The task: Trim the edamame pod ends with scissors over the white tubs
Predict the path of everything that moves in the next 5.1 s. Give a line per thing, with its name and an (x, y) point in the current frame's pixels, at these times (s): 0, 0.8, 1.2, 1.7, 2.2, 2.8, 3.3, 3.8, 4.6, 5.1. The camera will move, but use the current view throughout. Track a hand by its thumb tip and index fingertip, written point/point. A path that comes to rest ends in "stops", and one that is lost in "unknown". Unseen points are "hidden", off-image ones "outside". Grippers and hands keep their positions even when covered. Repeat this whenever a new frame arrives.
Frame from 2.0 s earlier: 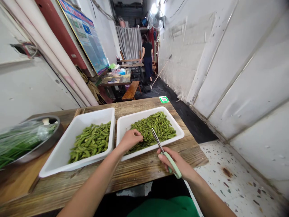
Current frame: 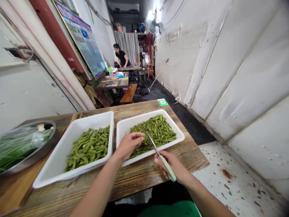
green edamame pods: (143, 137) (148, 143) hidden hidden hidden hidden hidden hidden hidden hidden
green edamame pods: hidden hidden hidden hidden (144, 143) (148, 142) (149, 140) (148, 140) (149, 141) (106, 130)
left hand: (146, 138)/(145, 136) (151, 143)/(147, 142) (141, 136)/(139, 133) (138, 150)/(138, 151) (147, 141)/(145, 144) (150, 140)/(149, 142) (151, 141)/(149, 139) (151, 141)/(149, 139) (153, 142)/(150, 142) (111, 134)/(109, 130)
right hand: (154, 161)/(156, 161) (156, 164)/(157, 161) (159, 158)/(159, 159) (161, 162)/(160, 160) (160, 159)/(159, 160) (157, 160)/(158, 164) (156, 158)/(159, 162) (158, 161)/(158, 162) (159, 159)/(158, 163) (160, 158)/(159, 160)

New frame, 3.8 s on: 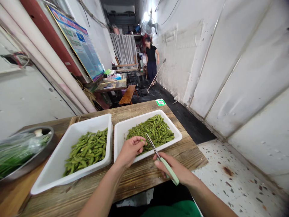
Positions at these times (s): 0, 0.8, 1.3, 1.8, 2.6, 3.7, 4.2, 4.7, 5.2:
green edamame pods: (145, 142) (146, 143) (103, 133) hidden hidden hidden hidden hidden hidden
green edamame pods: hidden hidden hidden hidden (142, 139) (148, 141) (144, 140) (148, 143) (149, 144)
left hand: (147, 142)/(146, 141) (150, 143)/(147, 143) (107, 137)/(106, 133) (131, 148)/(132, 152) (142, 138)/(141, 137) (149, 141)/(147, 140) (146, 139)/(145, 138) (150, 142)/(149, 144) (151, 143)/(150, 144)

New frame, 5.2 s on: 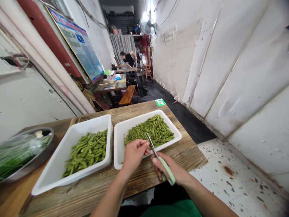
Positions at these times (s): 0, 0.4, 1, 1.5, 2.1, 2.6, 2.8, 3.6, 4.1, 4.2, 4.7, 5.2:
scissors with pale green handles: (158, 158) (158, 158) (159, 159) (159, 159) (157, 157) (157, 156) (157, 157) (159, 157) (159, 158) (159, 158) (160, 156) (165, 153)
green edamame pods: hidden hidden hidden (135, 143) (143, 139) (145, 141) (146, 141) (144, 139) (147, 143) (147, 143) (126, 132) hidden
right hand: (154, 159)/(153, 164) (152, 160)/(153, 164) (154, 162)/(153, 162) (154, 161)/(154, 163) (152, 158)/(151, 163) (152, 155)/(150, 161) (152, 156)/(149, 162) (155, 159)/(153, 163) (154, 161)/(153, 163) (153, 161)/(155, 165) (157, 158)/(155, 161) (160, 154)/(158, 154)

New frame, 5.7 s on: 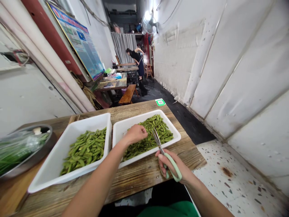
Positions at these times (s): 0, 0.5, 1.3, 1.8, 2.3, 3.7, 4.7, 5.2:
scissors with pale green handles: (164, 154) (156, 158) (159, 159) (159, 160) (158, 158) (158, 158) (155, 156) (154, 157)
green edamame pods: (146, 134) (142, 141) (146, 144) (145, 148) (146, 141) hidden hidden hidden
left hand: (147, 135)/(146, 137) (143, 139)/(138, 144) (147, 144)/(145, 150) (147, 144)/(144, 150) (145, 140)/(144, 142) (125, 149)/(127, 153) (141, 140)/(141, 141) (140, 140)/(140, 140)
right hand: (159, 155)/(158, 158) (151, 160)/(152, 164) (153, 169)/(153, 163) (152, 167)/(157, 167) (153, 158)/(151, 164) (154, 162)/(153, 163) (150, 157)/(148, 162) (150, 157)/(149, 162)

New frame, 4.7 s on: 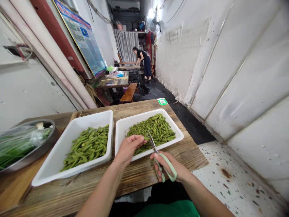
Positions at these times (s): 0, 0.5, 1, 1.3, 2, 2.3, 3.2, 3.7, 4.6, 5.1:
left hand: (144, 138)/(144, 138) (144, 138)/(143, 138) (148, 140)/(148, 141) (148, 141)/(149, 142) (128, 138)/(130, 140) (133, 141)/(132, 141) (146, 139)/(144, 137) (148, 140)/(146, 143) (149, 141)/(147, 143) (143, 136)/(141, 136)
right hand: (154, 154)/(151, 160) (154, 155)/(152, 160) (154, 157)/(155, 163) (154, 157)/(157, 163) (155, 158)/(154, 160) (156, 159)/(156, 160) (153, 160)/(153, 161) (153, 162)/(156, 164) (152, 161)/(156, 163) (154, 154)/(155, 161)

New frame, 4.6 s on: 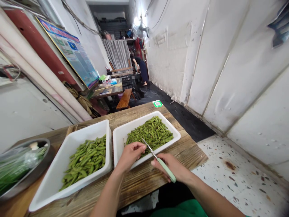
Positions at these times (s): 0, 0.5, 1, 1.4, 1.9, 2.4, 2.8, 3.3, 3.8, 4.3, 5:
scissors with pale green handles: (158, 159) (159, 157) (155, 158) (157, 157) (164, 153) (167, 150) (162, 156) (160, 157) (158, 156) (159, 157) (157, 160)
green edamame pods: (145, 146) (139, 144) (143, 143) (142, 143) hidden hidden hidden hidden hidden hidden hidden
green edamame pods: hidden hidden hidden hidden hidden hidden (144, 137) (141, 137) (145, 141) (146, 142) (140, 141)
left hand: (147, 146)/(146, 149) (141, 141)/(139, 142) (144, 144)/(140, 147) (143, 143)/(142, 144) (141, 133)/(140, 136) (146, 134)/(147, 133) (148, 134)/(147, 135) (142, 135)/(144, 137) (146, 140)/(146, 146) (147, 141)/(148, 147) (142, 137)/(144, 137)
right hand: (151, 166)/(156, 168) (153, 158)/(155, 165) (150, 160)/(154, 168) (152, 159)/(156, 165) (160, 155)/(158, 158) (163, 153)/(162, 156) (158, 158)/(159, 163) (156, 158)/(153, 163) (153, 157)/(153, 163) (154, 161)/(158, 164) (154, 164)/(153, 166)

